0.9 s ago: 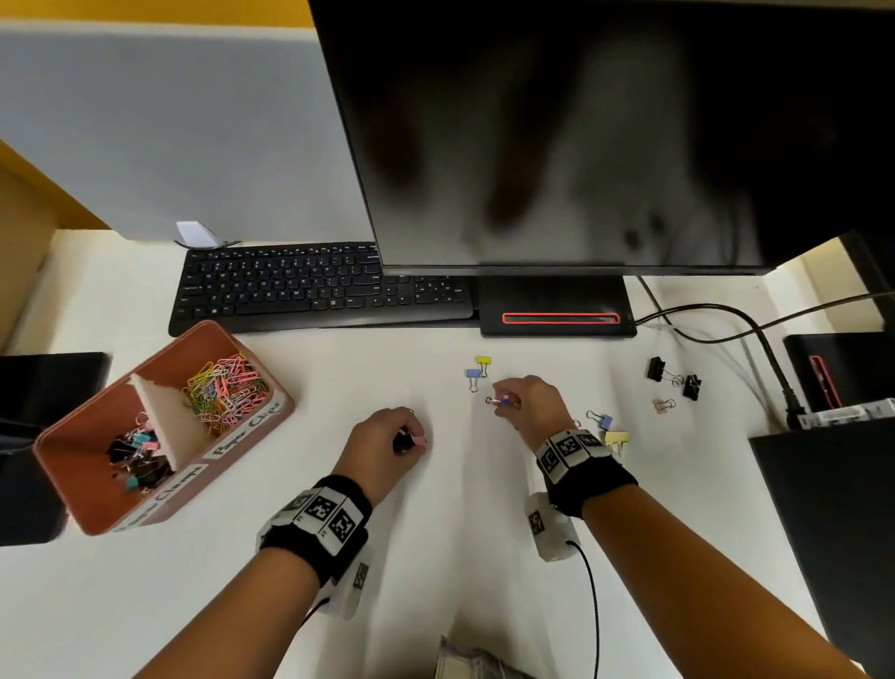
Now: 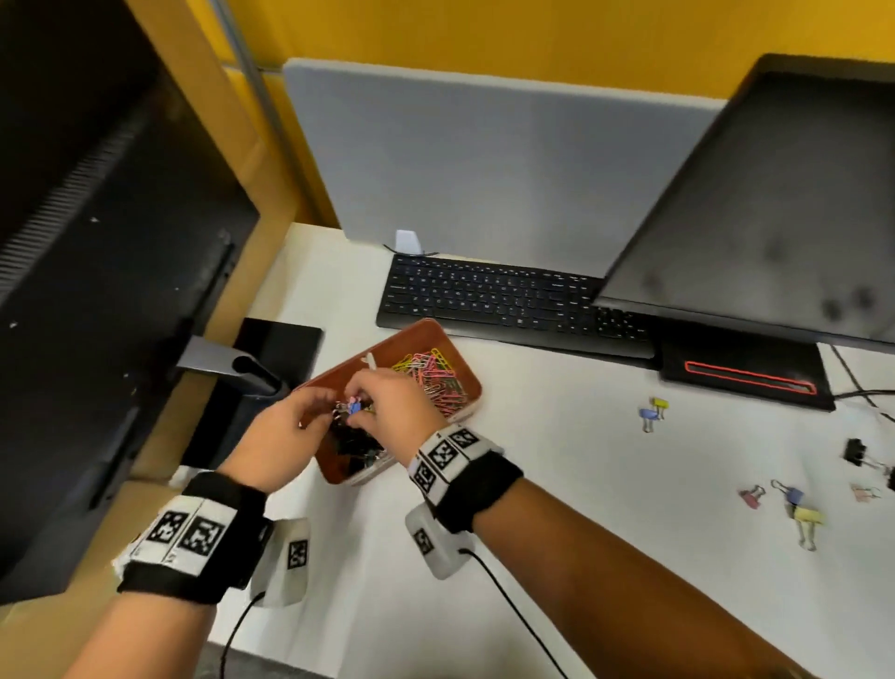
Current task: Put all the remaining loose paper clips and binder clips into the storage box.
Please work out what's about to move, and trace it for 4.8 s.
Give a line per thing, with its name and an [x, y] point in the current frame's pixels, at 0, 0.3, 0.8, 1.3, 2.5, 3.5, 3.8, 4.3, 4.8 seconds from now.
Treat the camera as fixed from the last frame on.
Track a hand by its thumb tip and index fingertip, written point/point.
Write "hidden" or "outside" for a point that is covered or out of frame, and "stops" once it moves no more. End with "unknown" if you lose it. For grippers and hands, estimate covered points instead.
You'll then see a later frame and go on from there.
small yellow binder clip: [660, 405] [660, 405] [660, 405] [653, 422] [348, 392] hidden hidden hidden hidden
blue binder clip: [792, 496] [792, 496] [792, 496] [705, 464] hidden hidden hidden hidden hidden
large pale yellow binder clip: [807, 519] [807, 519] [807, 519] [718, 475] [387, 411] hidden hidden hidden hidden
pink binder clip: [752, 496] [752, 496] [752, 496] [752, 496] [752, 496] [700, 481] [702, 476] hidden hidden
black binder clip: [854, 452] [854, 452] [854, 452] [854, 452] [854, 452] [854, 452] [854, 452] [854, 452] [834, 478]
black binder clip: [889, 477] [889, 477] [889, 477] [889, 477] [889, 477] [889, 477] [889, 477] [892, 478] [856, 500]
left hand: [331, 417]/[347, 400] [373, 403]/[382, 393] [641, 447]/[641, 394] [650, 432]/[660, 420] [346, 397]/[340, 401] [686, 488]/[704, 477] [684, 480]/[691, 472] [833, 473]/[851, 450] [836, 483]/[844, 468]
right hand: [351, 420]/[347, 395] [417, 424]/[407, 407] [751, 515]/[817, 471] [710, 482]/[706, 458] [368, 432]/[375, 407] [844, 510]/[845, 474] [866, 515]/[849, 496] outside [867, 504]/[873, 487]

